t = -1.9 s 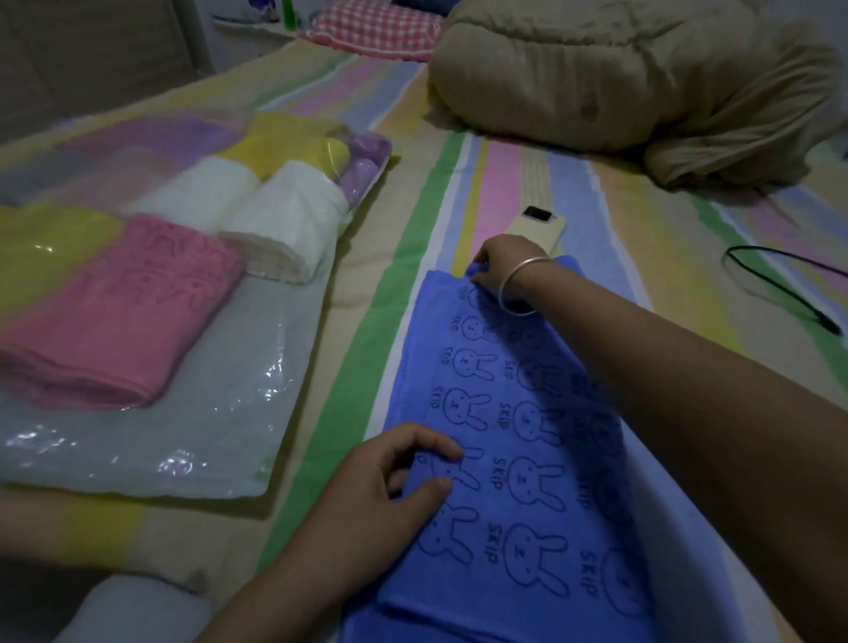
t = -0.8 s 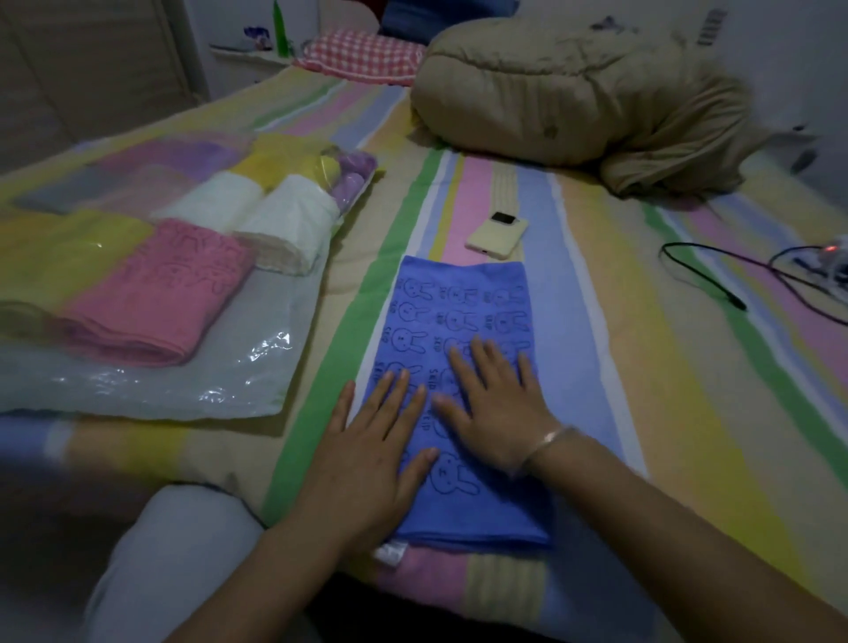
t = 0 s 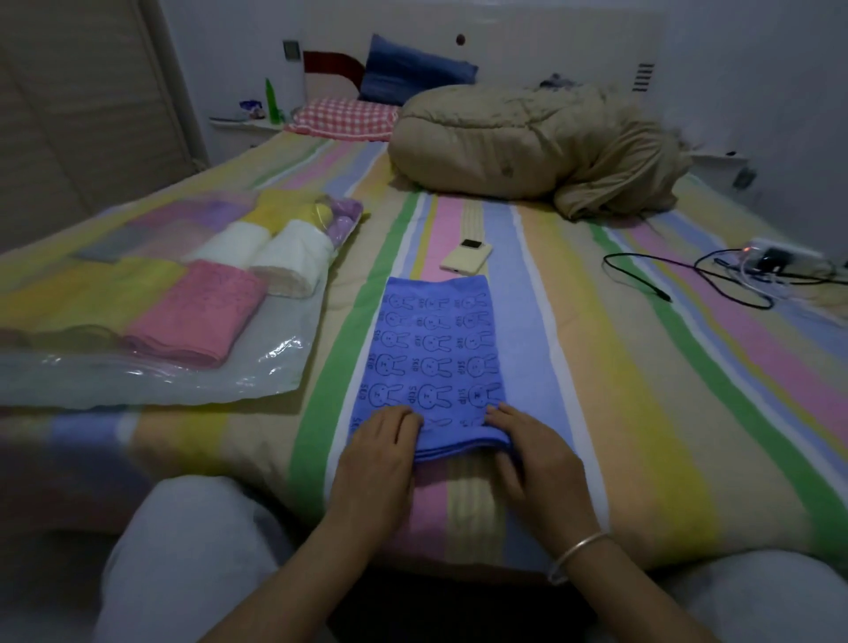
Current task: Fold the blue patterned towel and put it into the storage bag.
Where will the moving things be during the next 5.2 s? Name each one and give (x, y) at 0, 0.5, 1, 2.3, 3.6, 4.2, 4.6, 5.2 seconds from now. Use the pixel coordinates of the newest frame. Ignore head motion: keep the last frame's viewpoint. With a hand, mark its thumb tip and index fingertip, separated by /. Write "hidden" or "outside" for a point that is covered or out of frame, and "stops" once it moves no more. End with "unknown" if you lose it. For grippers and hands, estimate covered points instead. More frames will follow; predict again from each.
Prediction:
blue rabbit-patterned towel: (435, 361) (451, 390) (448, 395) (443, 353) (169, 480) (36, 495) (191, 361) (282, 298)
clear zip storage bag of towels: (192, 281) (192, 281) (192, 281) (192, 281) (192, 281) (192, 281) (169, 277) (163, 277)
left hand: (406, 466)/(417, 429) (392, 434)/(418, 420) (389, 390)/(383, 397) (398, 312)/(385, 334) (124, 441)/(178, 444) (22, 449)/(58, 422) (172, 344)/(184, 337) (254, 284)/(260, 295)
right hand: (499, 446)/(485, 418) (541, 406)/(537, 424) (512, 382)/(513, 409) (487, 321)/(503, 332) (176, 395)/(193, 377) (242, 399)/(227, 350) (236, 385)/(211, 317) (233, 346)/(208, 334)

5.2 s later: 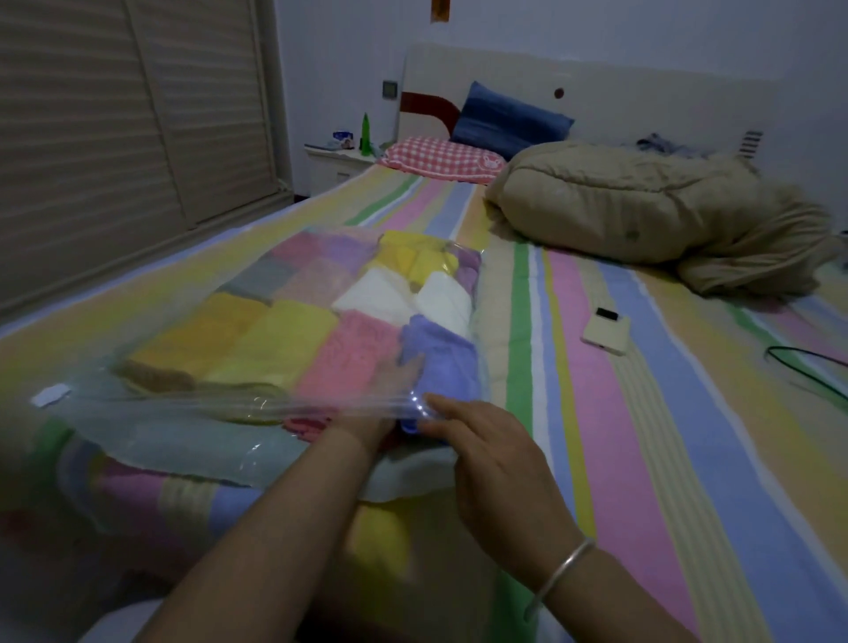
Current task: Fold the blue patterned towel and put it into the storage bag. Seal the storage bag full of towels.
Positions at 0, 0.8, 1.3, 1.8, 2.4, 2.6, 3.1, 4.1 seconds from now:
blue rabbit-patterned towel: (441, 365) (498, 365) stops
clear zip storage bag of towels: (331, 331) (354, 325) (391, 327) (391, 327) (382, 329) stops
left hand: (424, 351)/(418, 359) (474, 439)/(452, 448) (488, 486)/(498, 479) (164, 403)/(143, 438) (199, 431)/(174, 462) (192, 434)/(171, 465) (190, 430)/(175, 463) (243, 436)/(244, 485)
right hand: (461, 452)/(422, 428) (526, 383)/(529, 395) (481, 364)/(483, 337) (418, 394)/(429, 374) (178, 452)/(144, 501) (179, 454)/(151, 480) (205, 447)/(191, 487) (338, 435)/(330, 474)

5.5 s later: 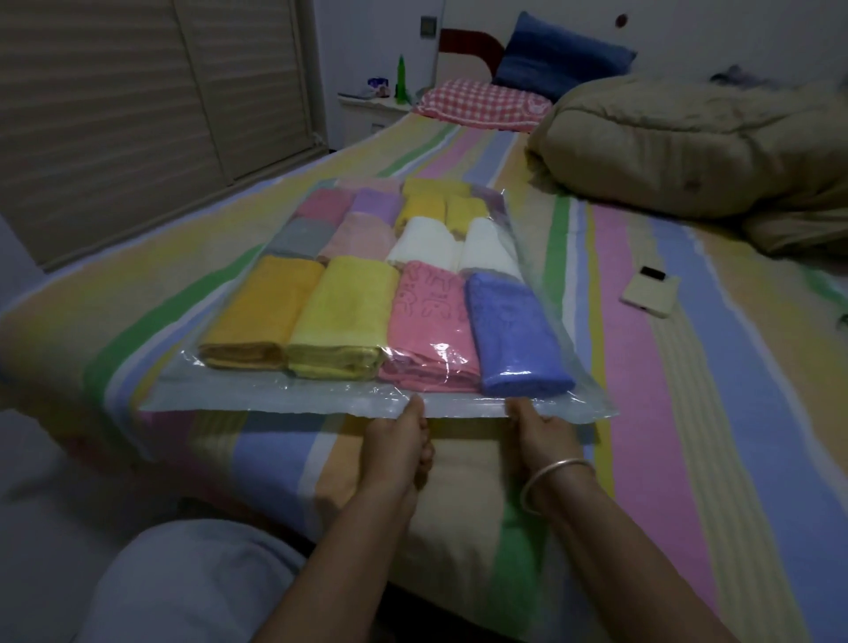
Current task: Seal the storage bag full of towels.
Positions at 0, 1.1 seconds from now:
left hand: (419, 398)/(420, 423) (522, 403)/(541, 443)
right hand: (512, 398)/(504, 428) (570, 422)/(563, 449)

